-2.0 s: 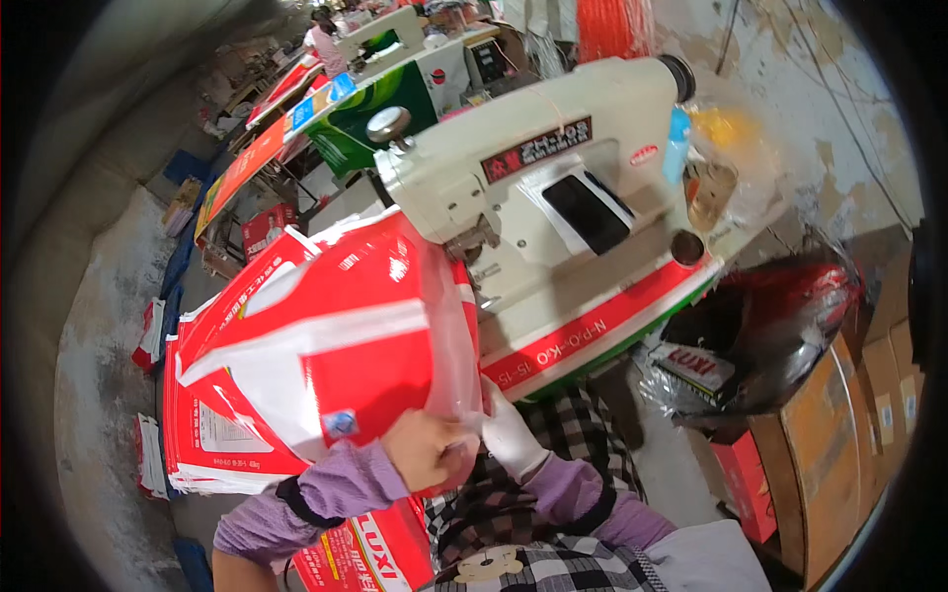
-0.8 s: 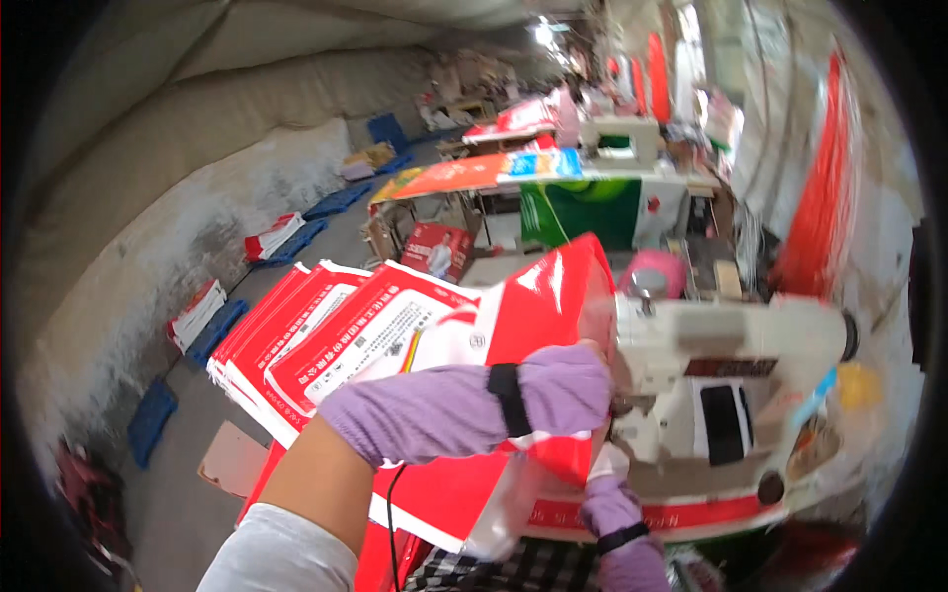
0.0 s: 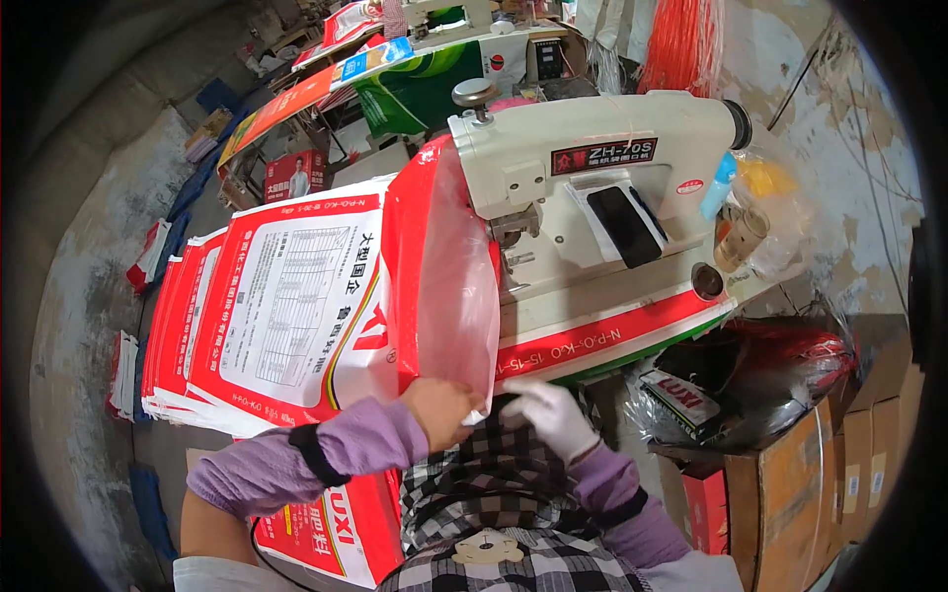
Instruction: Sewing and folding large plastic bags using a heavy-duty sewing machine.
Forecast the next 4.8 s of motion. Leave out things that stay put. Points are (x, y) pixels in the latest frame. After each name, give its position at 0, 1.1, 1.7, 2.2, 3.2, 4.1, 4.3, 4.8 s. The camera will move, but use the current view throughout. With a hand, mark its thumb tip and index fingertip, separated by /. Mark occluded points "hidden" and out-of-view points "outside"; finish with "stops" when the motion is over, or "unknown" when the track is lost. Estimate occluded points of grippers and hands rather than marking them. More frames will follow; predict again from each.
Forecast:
red and white LUXI plastic bag: (338, 303) (428, 223) (346, 190) (324, 255) (295, 307) (305, 254) (288, 249) (232, 362)
left hand: (471, 429)/(470, 409) (419, 312)/(431, 284) (177, 125)/(183, 113) (555, 368)/(582, 324) (502, 314)/(498, 282) (268, 384)/(271, 363) (233, 361)/(228, 345) (305, 522)/(326, 511)
right hand: (523, 402)/(507, 385) (492, 329)/(494, 320) (519, 335)/(520, 307) (465, 463)/(475, 452) (483, 454)/(487, 445) (442, 383)/(445, 368) (408, 346)/(410, 344) (394, 331)/(403, 269)

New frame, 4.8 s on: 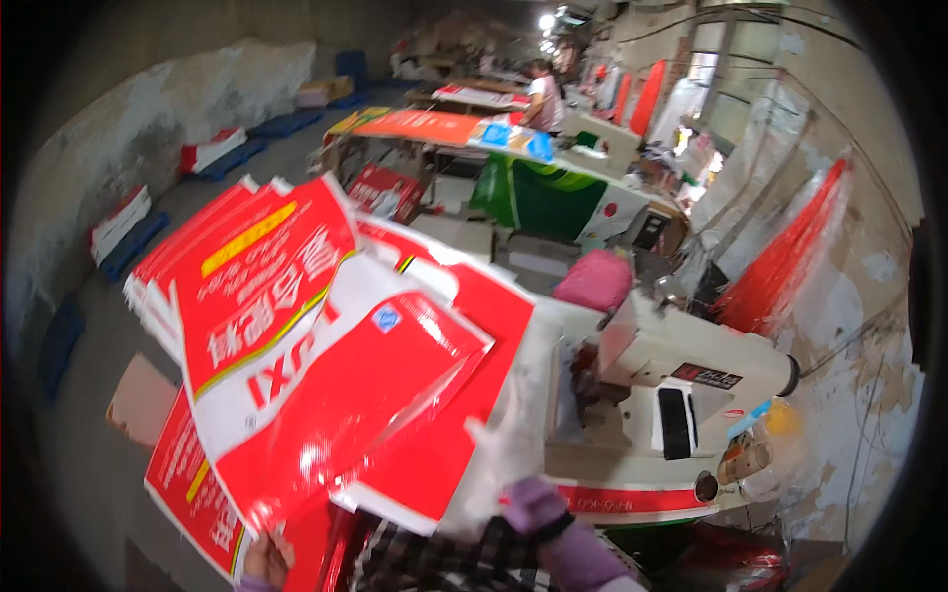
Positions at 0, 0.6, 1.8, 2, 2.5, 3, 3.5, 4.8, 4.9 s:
red and white LUXI plastic bag: (304, 355) (284, 347) (216, 482) (222, 480) (243, 480) stops
red and white LUXI plastic bag: (437, 400) (437, 400) (437, 400) (437, 400) (437, 400) (437, 400) (349, 325) stops
left hand: (247, 521)/(273, 522) (175, 484)/(180, 485) outside outside (267, 584)/(265, 585) (382, 513)/(382, 500) (486, 486)/(474, 477) (428, 462)/(422, 455) (427, 458)/(419, 455)
right hand: (472, 422)/(516, 378) (446, 383)/(445, 380) (374, 505)/(382, 497) (381, 514)/(388, 507) (389, 511)/(389, 504) (427, 583)/(418, 578) (533, 506)/(528, 500) (439, 479)/(432, 467) (436, 486)/(427, 473)

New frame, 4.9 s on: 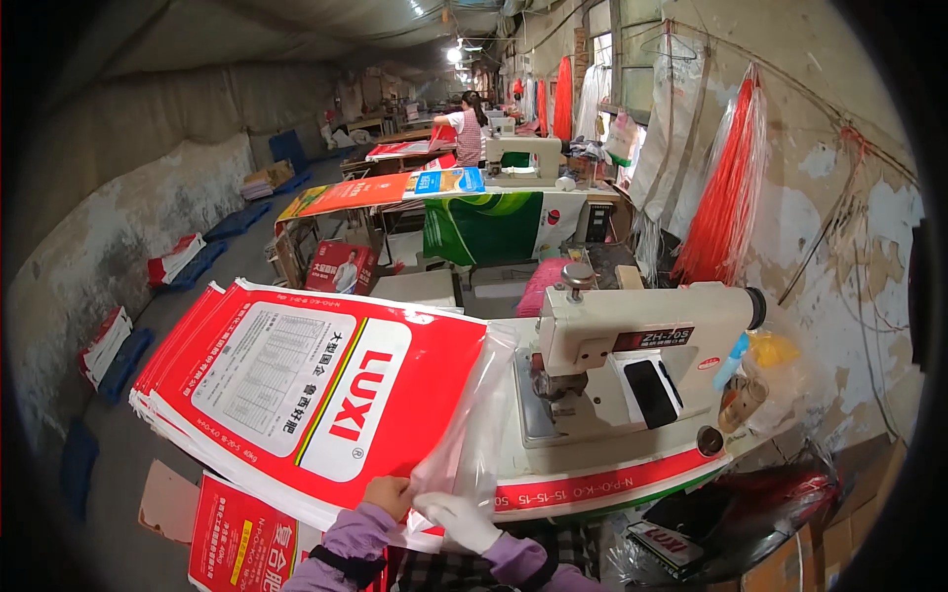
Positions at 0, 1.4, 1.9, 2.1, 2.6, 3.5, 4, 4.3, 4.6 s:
red and white LUXI plastic bag: (318, 388) (315, 441) (250, 458) (388, 461) (416, 481) (381, 387) (392, 364) (389, 352) (399, 353)
left hand: (417, 490)/(412, 491) (294, 586)/(278, 584) (160, 296)/(166, 289) (464, 328)/(479, 324) (503, 393)/(515, 395) (458, 485)/(465, 496) (570, 457)/(568, 453) (560, 454)/(556, 450) (561, 422)/(558, 420)
right hand: (427, 510)/(418, 502) (509, 420)/(510, 416) (376, 561)/(365, 538) (567, 519)/(566, 506) (574, 581)/(570, 572) (486, 482)/(478, 470) (507, 504)/(504, 484) (489, 501)/(469, 499) (512, 493)/(496, 496)

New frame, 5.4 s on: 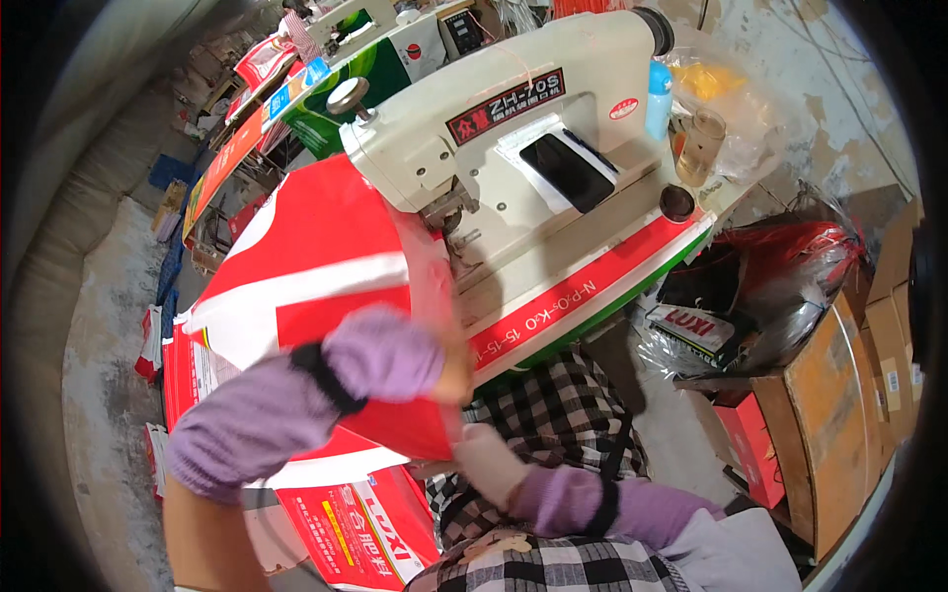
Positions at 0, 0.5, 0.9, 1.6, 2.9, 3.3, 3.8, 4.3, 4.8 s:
red and white LUXI plastic bag: (326, 303) (310, 325) (315, 287) (300, 347) (247, 221) (268, 339) (255, 346) (240, 335) (257, 398)
left hand: (457, 401)/(437, 390) (434, 461)/(434, 455) (436, 404)/(424, 397) (513, 456)/(498, 449) (107, 251)/(104, 240) (160, 365)/(169, 298) (201, 305)/(208, 325) (298, 348)/(340, 365) (383, 302)/(377, 280)
right hand: (436, 419)/(423, 413) (442, 368)/(461, 325) (449, 315)/(448, 281) (455, 330)/(465, 298) (396, 332)/(385, 304) (454, 448)/(445, 433) (482, 432)/(476, 423) (458, 455)/(450, 442) (468, 454)/(473, 452)

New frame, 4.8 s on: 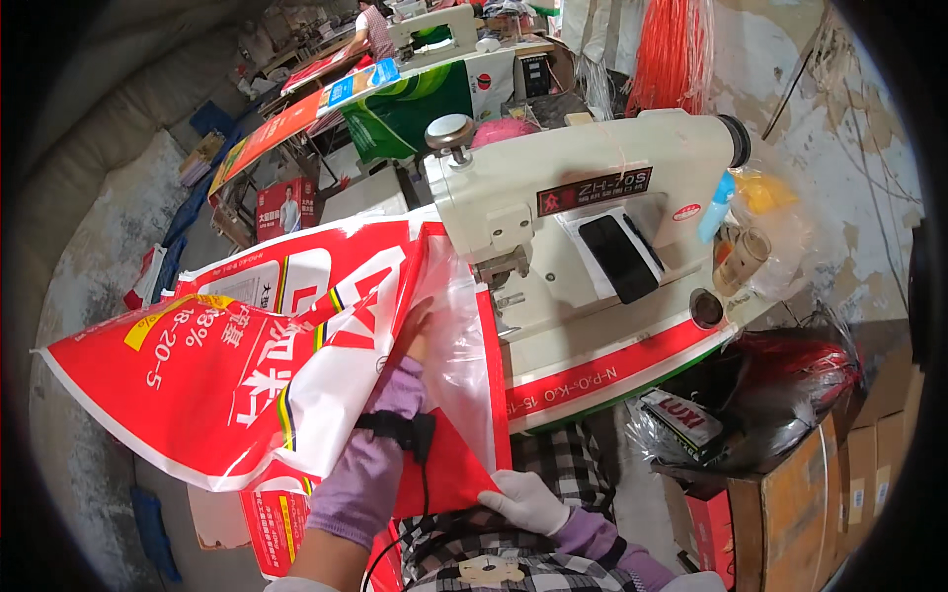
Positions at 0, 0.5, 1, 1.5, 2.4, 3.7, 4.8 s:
red and white LUXI plastic bag: (281, 377) (312, 366) (306, 383) (321, 287) (243, 413) (281, 531) (233, 527)
red and white LUXI plastic bag: (281, 278) (281, 278) (281, 278) (281, 278) (281, 278) (281, 278) (265, 353)
left hand: (433, 324)/(435, 301) (490, 337)/(496, 329) (509, 489)/(516, 447) (277, 411)/(287, 387) (295, 582)/(296, 577) outside (441, 412)/(442, 409)
right hand: (481, 496)/(483, 494) (487, 505)/(496, 504) (532, 484)/(527, 479) (424, 428)/(447, 426) (400, 385)/(373, 367) (427, 467)/(422, 459) (500, 399)/(505, 398)

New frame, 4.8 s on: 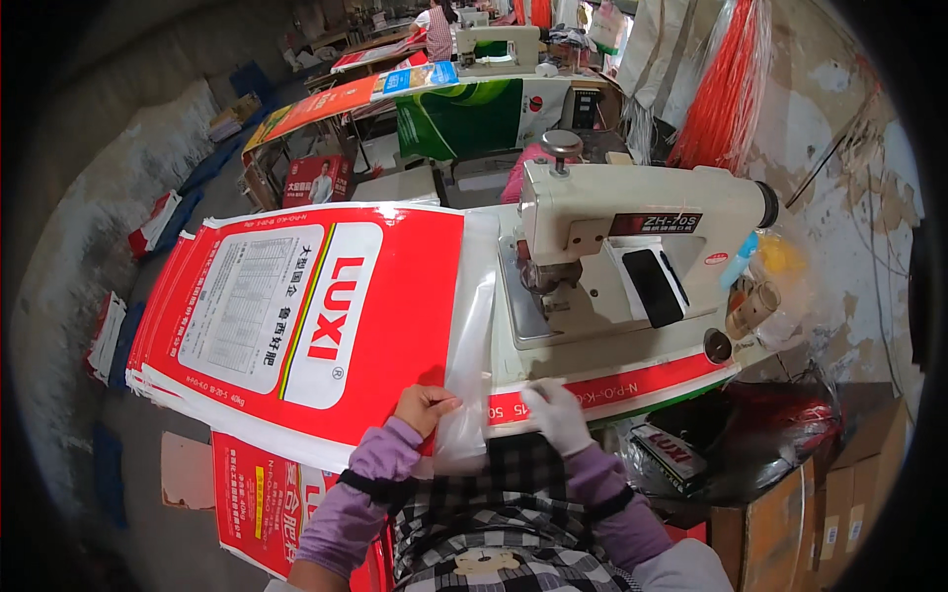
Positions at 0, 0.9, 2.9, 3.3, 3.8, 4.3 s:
red and white LUXI plastic bag: (296, 314) (273, 309) (308, 354) (312, 346) (320, 348) (290, 338)
left hand: (457, 405)/(458, 403) (397, 392)/(393, 398) (322, 546)/(315, 545) (305, 525)/(293, 530) (291, 525)/(280, 528) (268, 512)/(260, 511)
right hand: (523, 397)/(524, 398) (460, 405)/(477, 394) (463, 322)/(461, 319) (370, 467)/(362, 461) (502, 331)/(539, 306) (501, 330)/(501, 326)

